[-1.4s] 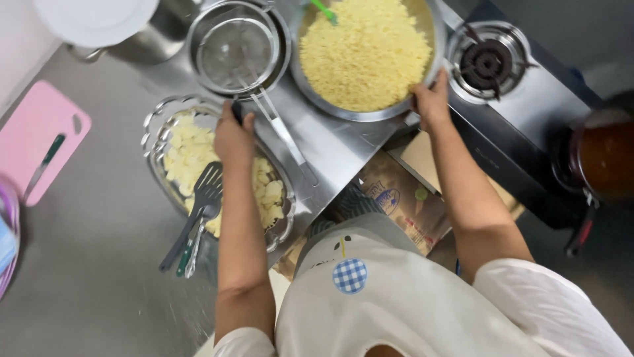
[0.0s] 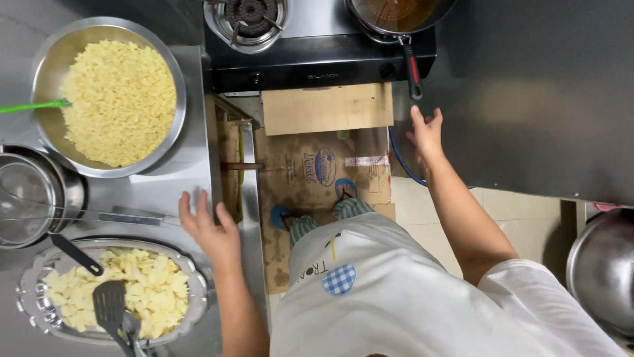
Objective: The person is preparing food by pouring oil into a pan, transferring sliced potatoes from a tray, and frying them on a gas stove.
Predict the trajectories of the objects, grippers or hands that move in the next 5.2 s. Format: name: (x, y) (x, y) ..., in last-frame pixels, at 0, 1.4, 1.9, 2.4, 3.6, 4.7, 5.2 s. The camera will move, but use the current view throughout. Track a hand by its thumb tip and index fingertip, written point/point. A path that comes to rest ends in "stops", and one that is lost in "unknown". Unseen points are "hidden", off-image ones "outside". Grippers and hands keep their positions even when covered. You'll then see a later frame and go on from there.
left hand: (219, 205)/(203, 193) (281, 216)/(276, 206) (286, 228)/(281, 218) (297, 251)/(292, 242) (302, 221)/(295, 208) (234, 235)/(231, 190) (167, 217)/(160, 189)
right hand: (412, 106)/(437, 111) (423, 71)/(426, 68) (432, 104)/(426, 104) (385, 76)/(393, 77) (364, 100)/(362, 102) (250, 179)/(239, 166) (183, 230)/(180, 212)

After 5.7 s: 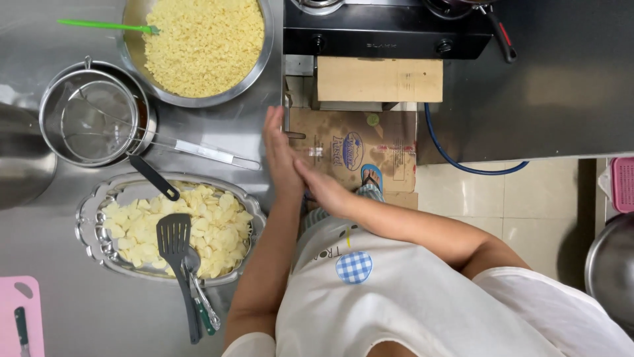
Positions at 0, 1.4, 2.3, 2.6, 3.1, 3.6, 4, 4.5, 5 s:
oval silver tray of sliced potatoes: (170, 230) (170, 230) (170, 230) (170, 230) (170, 230) (170, 230) (170, 230) (172, 230) (181, 243)
black frying pan with red-striped handle: (468, 3) outside outside outside hidden hidden hidden hidden hidden
left hand: (267, 141)/(270, 114) (349, 169)/(336, 159) (260, 165)/(250, 154) (177, 181)/(166, 173) (151, 189)/(118, 180) (168, 264)/(153, 268) (194, 285)/(175, 288) (196, 286)/(161, 294) (209, 294)/(173, 306)
right hand: (289, 148)/(283, 147) (486, 57)/(498, 55) (493, 54)/(517, 33) (433, 101)/(441, 83) (360, 146)/(358, 130) (355, 155)/(352, 142) (278, 188)/(269, 178) (256, 216)/(243, 200) (259, 213)/(247, 202)

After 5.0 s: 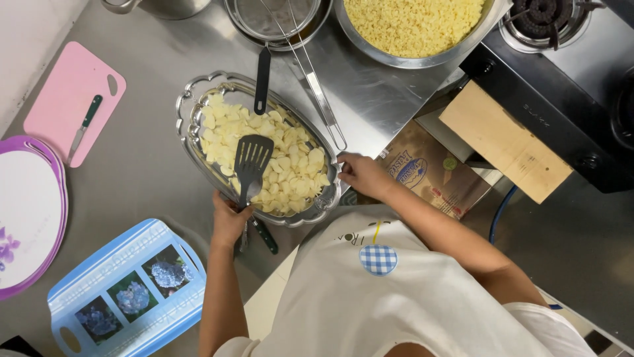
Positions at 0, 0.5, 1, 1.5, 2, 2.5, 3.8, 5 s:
steel stockpot with white lid: (163, 7) (163, 7) (163, 7) (163, 7) (163, 7) (163, 7) outside hidden
steel pot with mesh strainers: (278, 17) (278, 17) (283, 3) outside outside outside stops
left hand: (252, 206)/(217, 191) (291, 121)/(270, 99) (293, 48)/(297, 53) (280, 34)/(280, 37) (265, 35)/(267, 40) (180, 17)/(149, 15) outside (245, 195)/(218, 187)
right hand: (340, 177)/(336, 160) (358, 150)/(359, 133) (371, 151)/(372, 135) (381, 154)/(379, 139) (416, 85)/(442, 70) (387, 98)/(393, 83) (376, 84)/(376, 75) (337, 166)/(335, 147)

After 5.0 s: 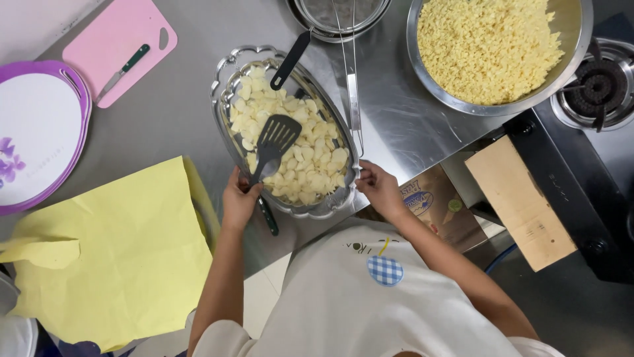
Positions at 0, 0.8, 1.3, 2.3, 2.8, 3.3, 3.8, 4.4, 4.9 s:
oval silver tray of sliced potatoes: (287, 134) (295, 107) stops
pink cutting board: (120, 50) (120, 50) (125, 49) outside (172, 2) (172, 3) outside outside outside
small knife with dark green handle: (124, 70) (124, 70) (124, 70) (124, 70) (168, 33) (174, 29) (176, 9) (173, 6) (170, 15)
left hand: (260, 184)/(236, 169) (237, 132)/(214, 121) (187, 62)/(168, 43) (245, 12)/outside (211, 21)/(197, 7) (191, 34)/(190, 39) (170, 4)/(177, 14) (173, 6)/(174, 10) (155, 16)/(165, 30)
right hand: (358, 182)/(361, 163) (390, 149)/(396, 134) (402, 142)/(409, 128) (404, 139)/(412, 126) (404, 142)/(413, 129) (404, 140)/(410, 127) stops

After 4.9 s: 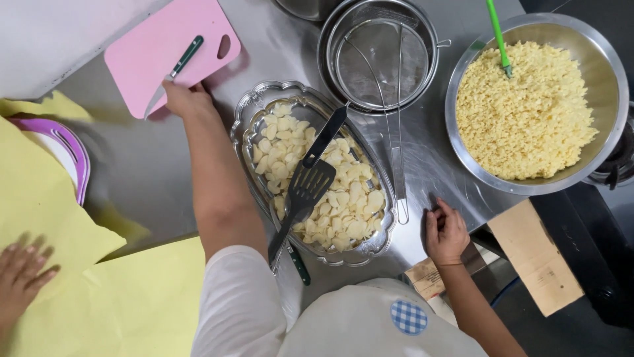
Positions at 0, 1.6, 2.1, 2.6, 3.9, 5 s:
black slotted spatula: (300, 200) (300, 200) (300, 200) (300, 200) (300, 200) (274, 196)
pink cutting board: (172, 55) outside hidden hidden hidden hidden
left hand: (159, 77)/(167, 86) outside (391, 215)/(374, 196) (422, 260)/(424, 247) (424, 295)/(435, 284) (265, 265)/(258, 256)
right hand: (432, 212)/(439, 199) (429, 215)/(433, 203) (434, 230)/(442, 215) (486, 333)/(495, 313) outside (438, 304)/(436, 286)

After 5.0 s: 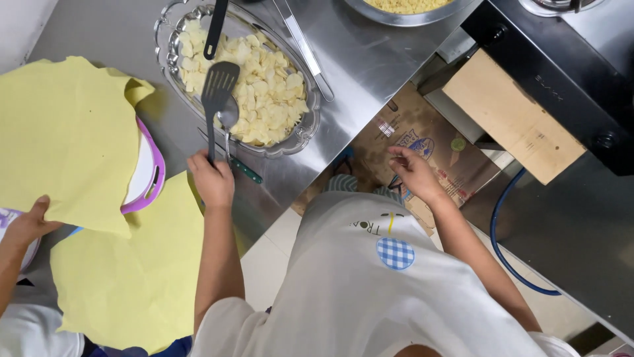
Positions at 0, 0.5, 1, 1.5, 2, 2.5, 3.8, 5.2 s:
black slotted spatula: (214, 102) (320, 67) (335, 86) (365, 97) (377, 102) (346, 110) (302, 94) (314, 94)
metal spoon: (228, 124) (228, 124) (229, 120) (173, 24) (174, 2) hidden (217, 99) (235, 83)
left hand: (218, 162)/(210, 154) (321, 144)/(320, 131) (234, 162)/(229, 155) (213, 65)/(192, 58) (185, 27)/(173, 19) (172, 101)/(167, 70) (209, 111)/(214, 102) (224, 95)/(231, 86)
right hand: (391, 164)/(389, 150) (323, 134)/(317, 117) (359, 135)/(350, 126) (375, 144)/(370, 136) (383, 149)/(380, 141) (373, 147)/(371, 131) (337, 126)/(329, 109) (332, 133)/(328, 117)

